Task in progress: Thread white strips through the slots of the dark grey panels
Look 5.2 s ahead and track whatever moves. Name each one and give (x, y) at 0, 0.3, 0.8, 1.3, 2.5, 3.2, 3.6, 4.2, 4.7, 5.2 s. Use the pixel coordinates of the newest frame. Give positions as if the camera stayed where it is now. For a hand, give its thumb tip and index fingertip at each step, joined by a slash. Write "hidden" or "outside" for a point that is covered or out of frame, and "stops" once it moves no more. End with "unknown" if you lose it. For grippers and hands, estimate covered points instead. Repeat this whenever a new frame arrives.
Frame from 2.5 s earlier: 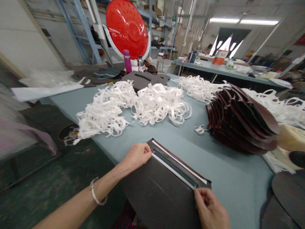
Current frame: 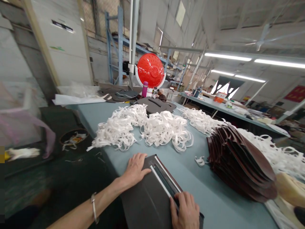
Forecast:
dark grey slotted panel with brown reverse: (152, 197) (153, 196) (149, 190) (147, 192) (148, 193) (148, 189) (148, 190) (147, 192) (149, 198) (147, 198)
left hand: (149, 166)/(149, 156) (152, 167)/(152, 155) (147, 158)/(147, 151) (146, 166)/(148, 160) (146, 168)/(148, 162) (145, 163)/(150, 160) (144, 165)/(150, 163) (147, 169)/(152, 167) stops
right hand: (172, 197)/(174, 200) (165, 181)/(163, 183) (169, 188)/(168, 193) (158, 172)/(156, 175) (160, 173)/(160, 178) (152, 166)/(149, 164) (156, 175)/(151, 174) (154, 173)/(150, 170) (176, 214)/(166, 204) (157, 179)/(153, 177)

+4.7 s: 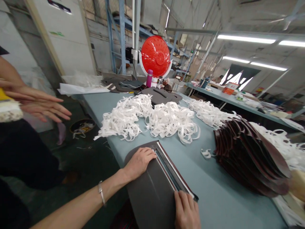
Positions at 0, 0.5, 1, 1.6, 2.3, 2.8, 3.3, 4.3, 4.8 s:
dark grey slotted panel with brown reverse: (155, 186) (155, 186) (158, 188) (155, 184) (162, 194) (166, 197) (163, 193) (165, 192) (173, 183)
white strip: (165, 173) (168, 174) (168, 176) (167, 173) (174, 183) (176, 184) (173, 180) (175, 182) (174, 192)
left hand: (153, 159)/(158, 159) (152, 160)/(158, 158) (165, 179)/(170, 174) (153, 157)/(158, 149) (164, 198)/(171, 181) (175, 207)/(183, 199) (176, 209)/(182, 202) (179, 215)/(188, 214) (159, 187)/(165, 182)
right hand: (181, 202)/(172, 193) (163, 170)/(159, 167) (180, 200)/(176, 193) (177, 199)/(177, 192) (194, 203)/(192, 202) (196, 213)/(191, 211) (188, 204)/(185, 208) (193, 223)/(186, 221) unknown

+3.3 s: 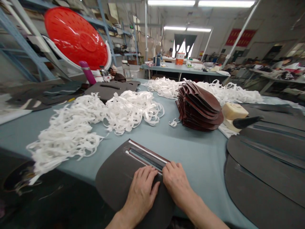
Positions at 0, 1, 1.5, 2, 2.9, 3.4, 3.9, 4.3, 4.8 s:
dark grey slotted panel with brown reverse: (136, 180) (138, 178) (143, 166) (150, 154) (146, 156) stops
white strip: (144, 163) (146, 163) (148, 172) (143, 167) (143, 161) stops
white strip: hidden hidden hidden hidden (145, 132) (156, 151) (155, 172) (143, 168) (145, 172)
left hand: (156, 182)/(159, 173) (160, 184)/(167, 178) (134, 177)/(139, 169) (89, 151)/(81, 142) (91, 143)/(84, 134) (153, 167)/(153, 152) (131, 170)/(132, 174) (116, 165)/(117, 167) (114, 168)/(117, 170)
right hand: (166, 171)/(165, 175) (171, 182)/(166, 184) unknown

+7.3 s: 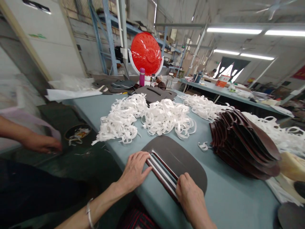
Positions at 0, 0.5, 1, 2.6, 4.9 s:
dark grey slotted panel with brown reverse: (173, 165) (173, 165) (173, 165) (176, 171) (263, 135)
white strip: (165, 165) (165, 165) (165, 165) (172, 172) hidden
white strip: (162, 173) (162, 172) (167, 178) (167, 180) hidden
left hand: (151, 166)/(152, 157) (151, 167)/(153, 157) (151, 166)/(154, 157) (151, 169)/(159, 164) unknown
right hand: (182, 183)/(179, 186) (164, 165)/(160, 166) (163, 174)/(157, 171) (183, 213)/(181, 203) outside

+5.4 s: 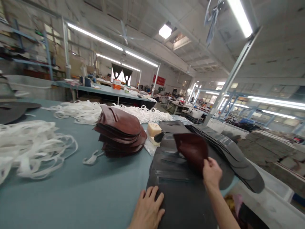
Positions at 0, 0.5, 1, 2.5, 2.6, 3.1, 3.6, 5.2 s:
dark grey slotted panel with brown reverse: (192, 151) (149, 192) outside outside outside outside outside outside
left hand: (164, 208)/(165, 194) (113, 197)/(124, 200) outside unknown

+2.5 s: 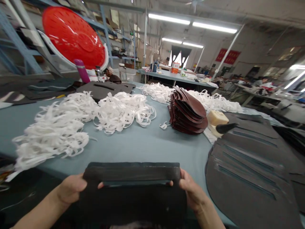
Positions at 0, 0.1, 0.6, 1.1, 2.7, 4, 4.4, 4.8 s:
dark grey slotted panel with brown reverse: (132, 197) (133, 194) (137, 188) (138, 188) (139, 178) stops
tangled white strip: hidden hidden hidden hidden hidden (93, 141) (125, 144) (130, 148)
right hand: (177, 182)/(169, 174) (171, 182)/(168, 169) (172, 169)/(170, 167) (171, 171)/(171, 162) (131, 152)/(129, 152) (95, 137)/(99, 140) (143, 143)/(145, 149) (143, 146)/(143, 152)

